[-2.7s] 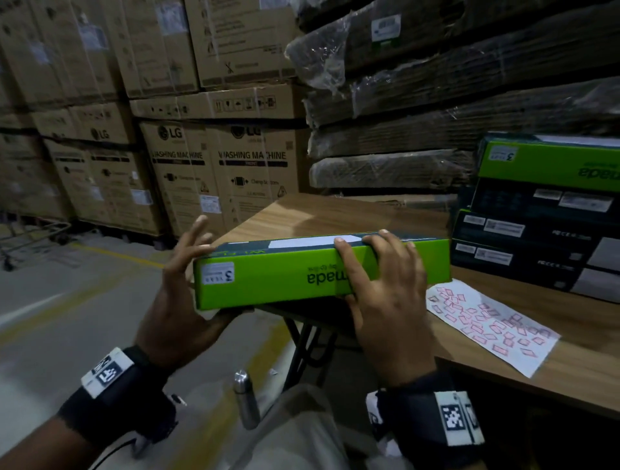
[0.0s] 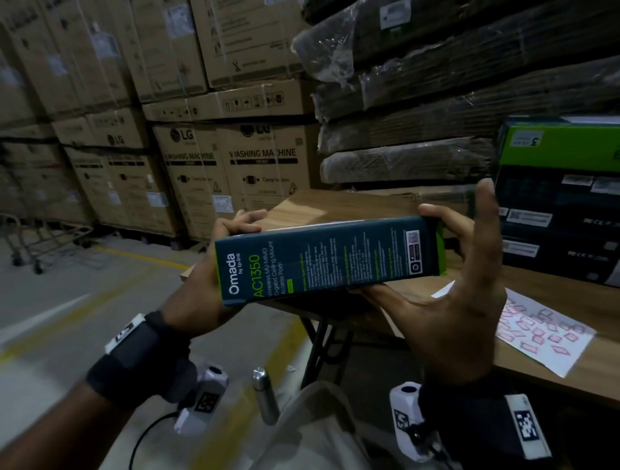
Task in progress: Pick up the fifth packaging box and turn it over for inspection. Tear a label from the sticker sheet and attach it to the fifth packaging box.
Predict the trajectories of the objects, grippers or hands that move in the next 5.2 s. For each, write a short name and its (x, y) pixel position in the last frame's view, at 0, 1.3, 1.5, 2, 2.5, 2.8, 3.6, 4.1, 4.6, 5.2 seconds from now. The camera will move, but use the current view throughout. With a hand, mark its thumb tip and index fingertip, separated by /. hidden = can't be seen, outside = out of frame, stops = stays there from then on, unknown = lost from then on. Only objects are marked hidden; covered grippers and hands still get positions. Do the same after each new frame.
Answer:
teal and green Omada box: (329, 260) (409, 246) (393, 244) (379, 243) (358, 245) (357, 248) (374, 255) (375, 254) stops
left hand: (276, 284)/(259, 240) (338, 330)/(326, 240) (334, 303)/(322, 236) (328, 288)/(340, 235) (306, 282)/(318, 253) (321, 310)/(315, 256) (340, 319)/(325, 265) (341, 330)/(328, 266) (359, 292)/(358, 266) (359, 283)/(359, 273)
right hand: (360, 273)/(482, 182) (396, 247)/(420, 273) (396, 263)/(394, 291) (427, 270)/(445, 295) (407, 297)/(423, 264) (414, 297)/(422, 271) (553, 330)/(526, 300) (518, 331)/(513, 308) (392, 286)/(391, 275) (386, 288)/(389, 285)

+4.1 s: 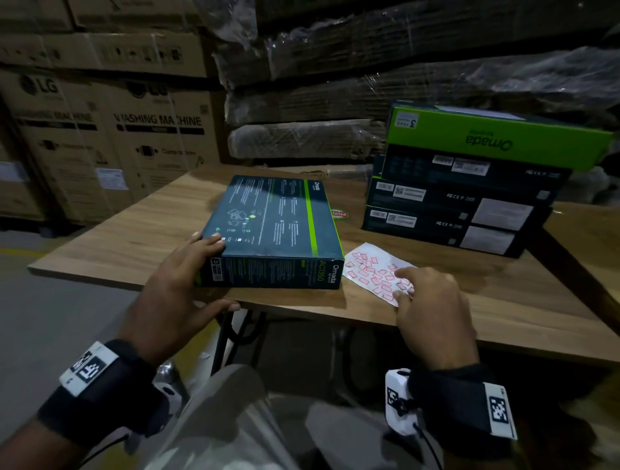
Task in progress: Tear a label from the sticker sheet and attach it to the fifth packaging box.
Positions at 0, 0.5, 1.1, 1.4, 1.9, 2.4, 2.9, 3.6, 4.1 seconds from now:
left hand: (238, 310)/(223, 245) (254, 269)/(255, 242) (256, 260)/(256, 250) (236, 259)/(234, 241) (218, 260)/(222, 237) (206, 263)/(217, 238) (213, 259)/(219, 236) stops
right hand: (396, 291)/(394, 272) (289, 260)/(287, 250) (283, 263)/(287, 259) (295, 263)/(297, 258) (320, 262)/(321, 256) (339, 265)/(339, 252) (378, 262)/(362, 255) (379, 279)/(377, 273) (388, 285)/(373, 272)

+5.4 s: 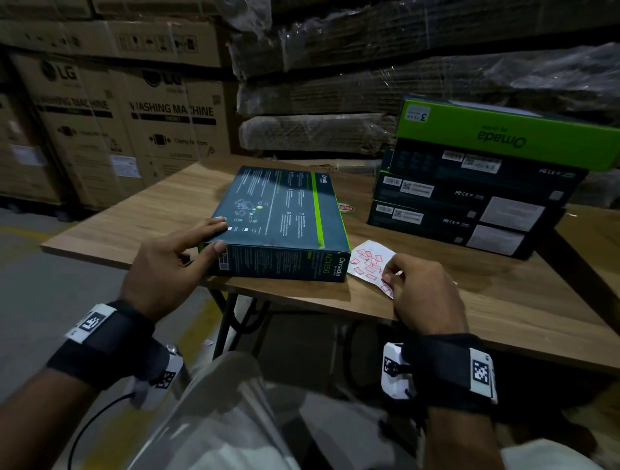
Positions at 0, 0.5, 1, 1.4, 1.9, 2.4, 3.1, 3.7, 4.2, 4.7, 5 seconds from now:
teal and green Omada box: (283, 221) (283, 222) (281, 222) (268, 215) (258, 206) (255, 207) (253, 207) (257, 210) stops
small red and white label: hidden hidden (390, 268) (313, 249) hidden hidden (270, 248) stops
right hand: (388, 273)/(385, 275) (393, 277)/(389, 279) (389, 270)/(392, 269) (317, 251)/(317, 250) (275, 249)/(276, 248) (275, 251)/(277, 247) (273, 254)/(275, 246) (279, 257)/(283, 227) (281, 259)/(287, 233) (286, 271)/(274, 246) (286, 274)/(273, 247)

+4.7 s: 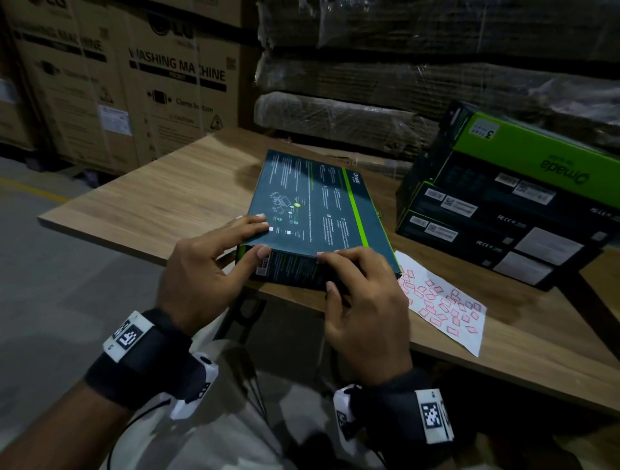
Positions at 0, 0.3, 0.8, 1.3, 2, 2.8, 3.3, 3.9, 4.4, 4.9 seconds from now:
left hand: (263, 251)/(262, 224) (262, 251)/(264, 223) (261, 251)/(263, 224) (264, 248)/(263, 222) (263, 249)/(263, 223) (265, 247)/(265, 222) (321, 260)/(302, 228) (300, 265)/(301, 229) (330, 247)/(305, 229) (303, 236)/(300, 219)
right hand: (333, 286)/(324, 257) (334, 290)/(322, 258) (320, 253)/(326, 236) (328, 249)/(331, 240) (321, 239)/(333, 233) (333, 267)/(339, 248) (354, 255)/(346, 243) (322, 247)/(339, 242) (345, 236)/(347, 238) (351, 250)/(357, 239)

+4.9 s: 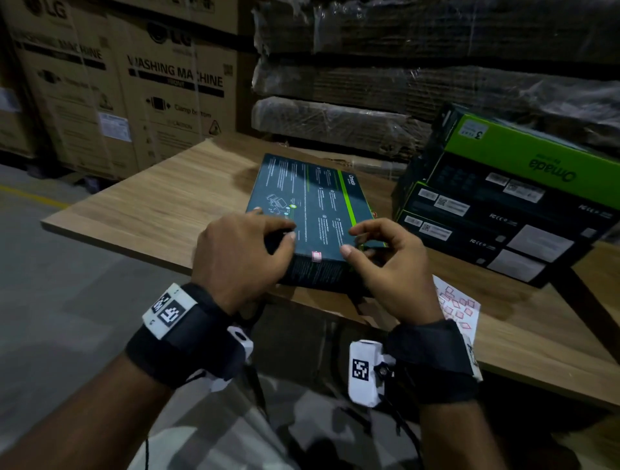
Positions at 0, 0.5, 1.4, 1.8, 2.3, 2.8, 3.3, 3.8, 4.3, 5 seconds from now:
teal and green Omada box: (306, 218) (309, 220) (299, 217) (269, 203) (264, 199) (247, 210) (243, 208) (269, 204) (269, 196) (271, 197)
left hand: (298, 235)/(295, 219) (261, 254)/(275, 233) (235, 234)/(249, 209) (311, 262)/(310, 223) (290, 264)/(295, 243) (113, 235)/(153, 199) (238, 274)/(263, 210) (298, 277)/(275, 223) (226, 245)/(241, 214) (271, 242)/(267, 223)
right hand: (345, 249)/(351, 238) (363, 267)/(361, 257) (358, 273)/(354, 259) (369, 278)/(365, 259) (371, 279)/(374, 268) (355, 268)/(361, 229) (333, 277)/(338, 244) (342, 268)/(328, 232) (310, 249)/(320, 231) (299, 246)/(310, 238)

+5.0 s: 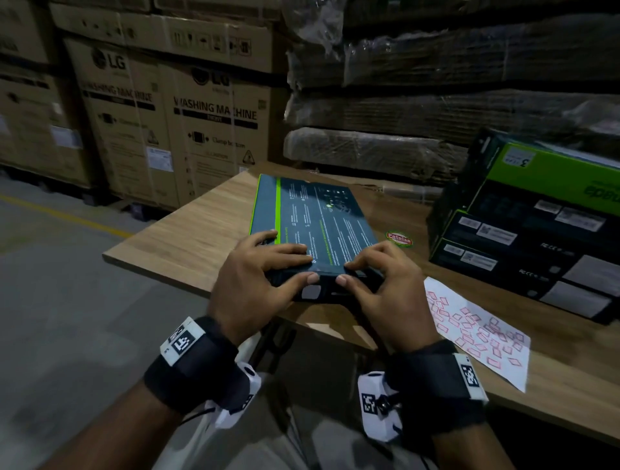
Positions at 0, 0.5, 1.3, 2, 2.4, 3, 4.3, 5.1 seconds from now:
teal and green Omada box: (312, 231) (311, 232) (310, 238) (313, 238) (312, 239) (316, 240) (325, 244) (324, 244)
left hand: (313, 277)/(308, 256) (309, 272)/(307, 261) (280, 270)/(279, 255) (260, 269)/(267, 246) (260, 270)/(268, 246) (262, 262)/(273, 250) stops
right hand: (339, 279)/(351, 271) (333, 276)/(332, 268) (352, 277)/(349, 275) (381, 286)/(374, 267) (389, 283)/(377, 272) (424, 284)/(419, 270) (441, 322)/(423, 309) (439, 313)/(432, 316)

